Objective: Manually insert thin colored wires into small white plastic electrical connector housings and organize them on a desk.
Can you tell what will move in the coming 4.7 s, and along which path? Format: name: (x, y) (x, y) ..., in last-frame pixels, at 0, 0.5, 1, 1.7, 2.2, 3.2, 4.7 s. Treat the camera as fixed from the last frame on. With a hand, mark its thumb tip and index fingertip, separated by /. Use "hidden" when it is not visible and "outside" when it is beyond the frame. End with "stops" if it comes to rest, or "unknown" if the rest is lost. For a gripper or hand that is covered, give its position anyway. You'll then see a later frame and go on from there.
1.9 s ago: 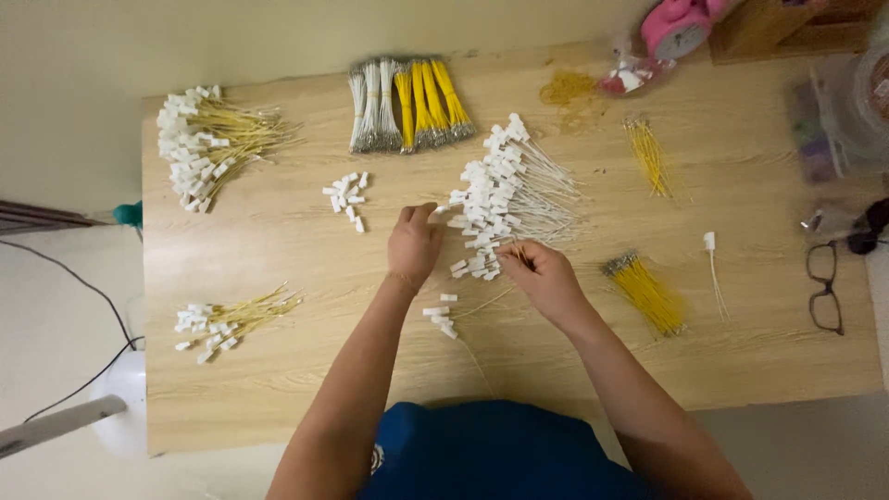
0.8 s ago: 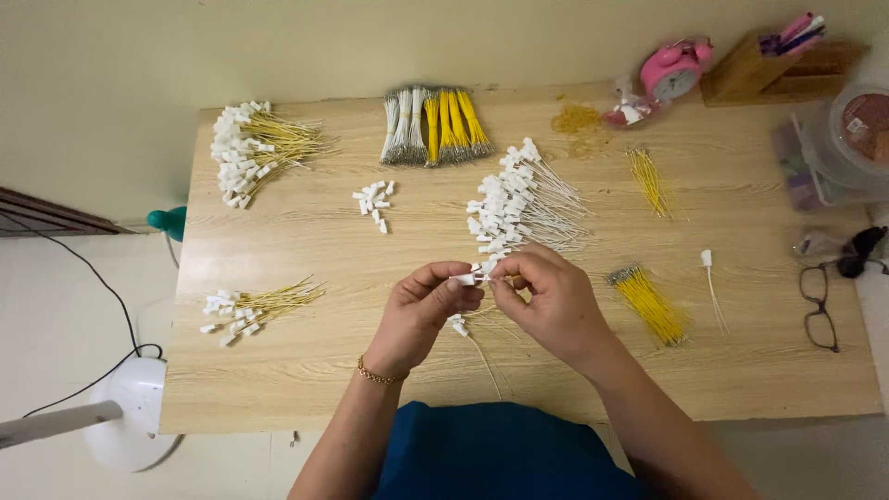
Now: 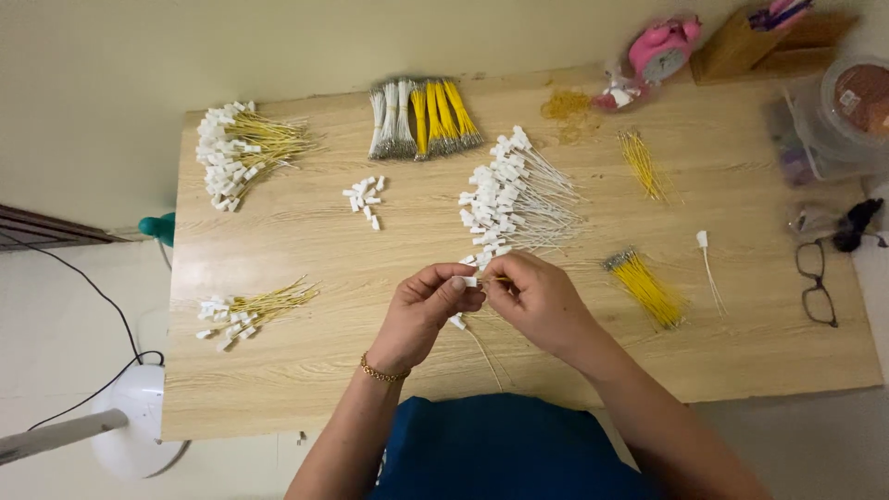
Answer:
white connector with wire: (471, 282) (468, 305) hidden hidden hidden hidden hidden
white connector with wire: hidden hidden (466, 200) (465, 252) (472, 272) (477, 270) hidden
few thin yellow wires: (500, 281) (505, 261) (509, 248) (507, 251) (516, 274) (506, 268) (520, 234)
left hand: (458, 282)/(468, 270) (452, 243)/(452, 227) (463, 212)/(468, 202) (450, 249)/(464, 243) (453, 266)/(472, 265) (462, 262)/(478, 265) (470, 257)/(465, 246)
right hand: (485, 287)/(487, 283) (488, 304)/(489, 307) (509, 269)/(502, 260) (492, 259)/(489, 247) (501, 279)/(503, 276) (498, 274)/(495, 271) (512, 246)/(522, 233)

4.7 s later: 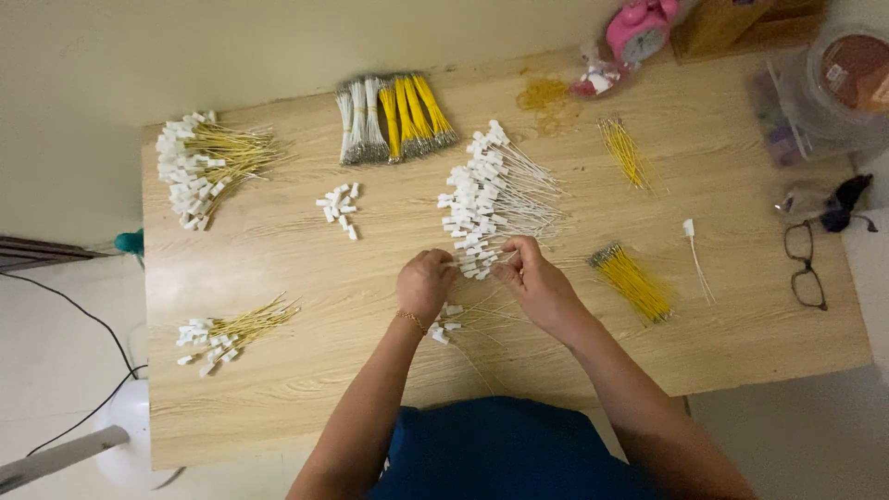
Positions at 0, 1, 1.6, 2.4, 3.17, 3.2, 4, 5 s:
white connector with wire: (453, 264) (451, 308) (459, 318) (462, 316) hidden hidden hidden hidden
small bunch of wired white connectors: (449, 324) (449, 324) (449, 324) (454, 332) (387, 355) (371, 358) (242, 371) (242, 371)
few thin yellow wires: (503, 253) (479, 318) (481, 318) hidden hidden hidden hidden hidden
left hand: (456, 272)/(450, 260) (438, 311)/(447, 292) (441, 310)/(458, 300) (457, 311)/(459, 304) (376, 369)/(374, 366) (358, 371)/(358, 365) (328, 330)/(333, 320) (456, 278)/(454, 269)
right hand: (495, 267)/(506, 251) (481, 322)/(483, 322) (491, 321)/(487, 315) (468, 332)/(474, 296) (482, 349)/(478, 339) (487, 350)/(483, 337) (617, 267)/(630, 255) (630, 266)/(640, 255)

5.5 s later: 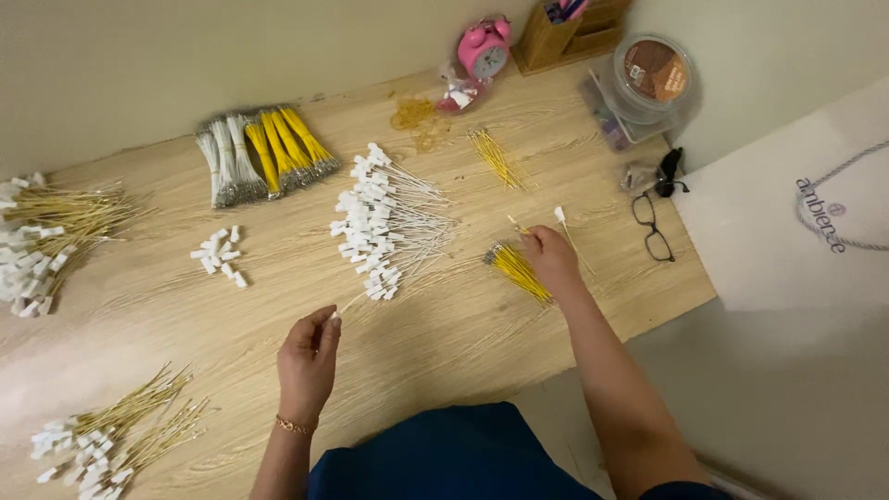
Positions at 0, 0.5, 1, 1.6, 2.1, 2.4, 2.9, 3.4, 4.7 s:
small bunch of yellow wires: (524, 232) (543, 224) (412, 303) (385, 338) (379, 335) (378, 344) (407, 296) (434, 280) (385, 331)
white connector with wire: (335, 315) (337, 329) (339, 333) (355, 347) (358, 346) (361, 350) (364, 357) (368, 363) (368, 363)
white connector with wire: hidden hidden hidden hidden hidden hidden hidden (375, 286) (346, 356)
left hand: (337, 322)/(334, 312) (345, 335)/(338, 322) (340, 334)/(338, 318) (333, 350)/(344, 340) (340, 346)/(348, 342) (342, 348)/(348, 350) (361, 357)/(358, 357) (375, 298)/(373, 283) (352, 346)/(356, 342)
right hand: (527, 240)/(528, 239) (530, 232)/(529, 230) (393, 316)/(395, 314) (374, 356)/(377, 350) (375, 353)/(375, 340) (372, 357)/(376, 345) (402, 310)/(406, 309) (430, 292)/(430, 286) (374, 352)/(370, 346)

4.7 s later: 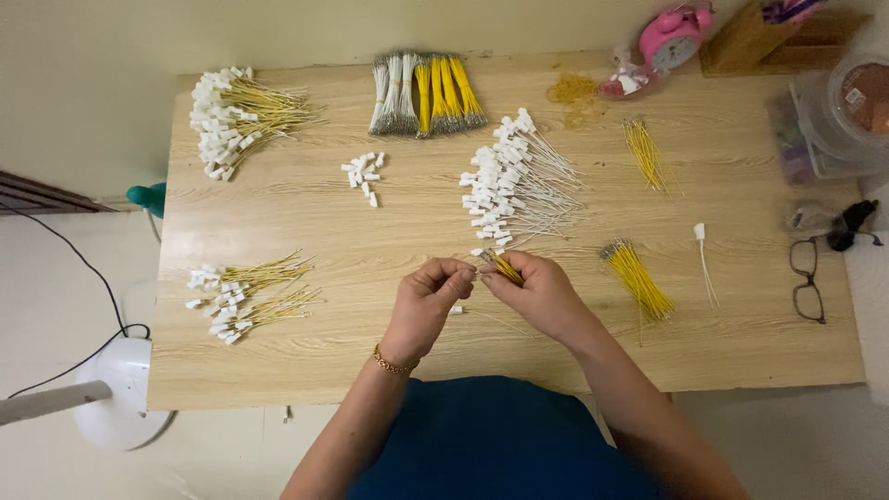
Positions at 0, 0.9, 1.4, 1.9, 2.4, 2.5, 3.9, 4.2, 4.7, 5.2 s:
small bunch of yellow wires: (506, 268) (511, 262) (503, 260) (497, 265) (581, 228) (578, 226) (512, 256) (510, 254) (500, 262) (592, 230)
white connector with wire: (471, 274) (469, 273) (471, 271) (483, 276) (465, 295) (465, 295) (465, 294) hidden hidden hidden
white connector with wire: (478, 251) (478, 251) (478, 251) (478, 251) (478, 251) (478, 251) (481, 267) (477, 268) (481, 274) (487, 293)
left hand: (471, 273)/(474, 271) (456, 276)/(464, 262) (459, 273)/(466, 263) (472, 283)/(477, 275) (466, 286)/(468, 280) (473, 267)/(472, 258) (467, 258)/(475, 253) (465, 260)/(474, 256) (474, 266)/(476, 263) (487, 282)/(479, 270)
right hand: (490, 284)/(488, 278) (503, 274)/(501, 275) (495, 276)/(497, 277) (494, 276)/(500, 281) (569, 233)/(564, 227) (563, 234)/(566, 223) (499, 268)/(500, 263) (499, 269)/(504, 262) (495, 275)/(498, 269) (582, 240)/(585, 230)

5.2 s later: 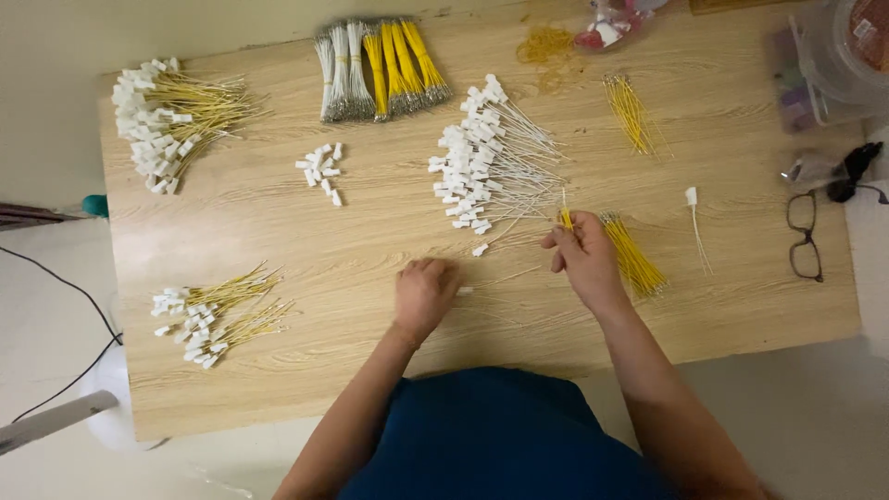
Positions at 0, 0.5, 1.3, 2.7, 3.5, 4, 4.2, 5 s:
small bunch of yellow wires: (567, 219) (521, 237) (470, 277) (478, 261) (529, 221) (518, 225) (513, 228) (485, 266)
white connector with wire: (481, 250) (467, 246) (438, 302) (464, 272) (464, 286) (464, 293) stops
white connector with wire: hidden hidden hidden hidden (477, 206) (457, 224) (460, 229) (448, 268)
left hand: (463, 279)/(454, 267) (472, 254)/(470, 244) (431, 283)/(437, 282) (468, 275)/(468, 268) (478, 221)/(480, 217) (452, 233)/(454, 228) (461, 240)/(463, 231) (449, 274)/(447, 262)
right hand: (557, 232)/(560, 219) (513, 248)/(515, 247) (460, 294)/(458, 288) (482, 279)/(487, 277) (514, 230)/(517, 230) (508, 232)/(509, 242) (503, 237)/(503, 245) (481, 278)/(481, 274)

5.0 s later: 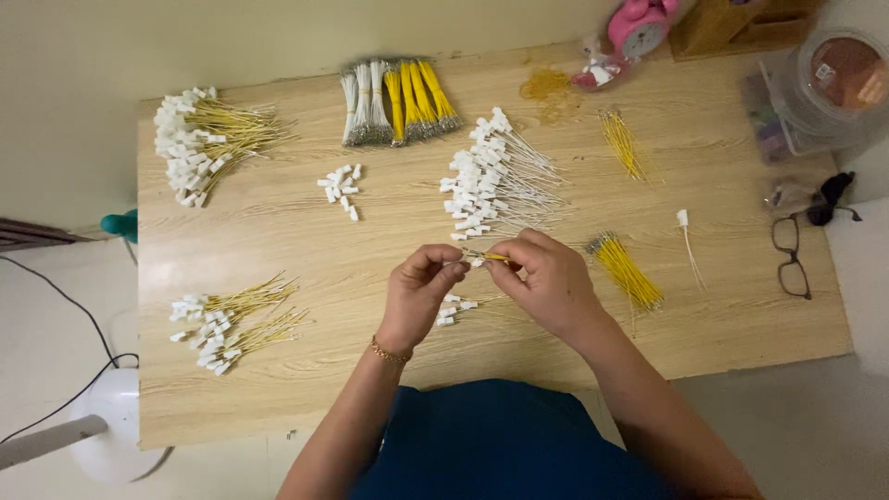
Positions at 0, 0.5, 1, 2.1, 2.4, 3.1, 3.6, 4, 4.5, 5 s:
small bunch of yellow wires: (495, 257) (496, 269) (497, 275) (496, 272) (492, 272) (543, 224) (527, 246) (515, 239) (492, 261) (493, 265)
white connector with wire: (460, 264) (456, 274) (457, 279) (461, 283) (465, 278) (469, 289) (457, 295) (448, 301) (448, 301) hidden
white connector with wire: (476, 261) (476, 261) (476, 261) (476, 261) (476, 261) (476, 261) (476, 261) (454, 241) (452, 265) (460, 270)
left hand: (460, 270)/(458, 259) (452, 279)/(452, 256) (449, 282)/(453, 269) (452, 286)/(457, 272) (454, 282)/(459, 273) (467, 284)/(471, 281) (479, 265)/(473, 250) (456, 246)/(455, 234) (437, 262)/(448, 253) (446, 265)/(456, 258)
right hand: (491, 268)/(491, 264) (492, 278)/(492, 276) (493, 285)/(492, 284) (487, 289)/(487, 282) (481, 284)/(487, 278) (547, 233)/(543, 222) (512, 254)/(512, 251) (499, 250)/(498, 243) (479, 272)/(481, 266) (479, 275)/(478, 270)

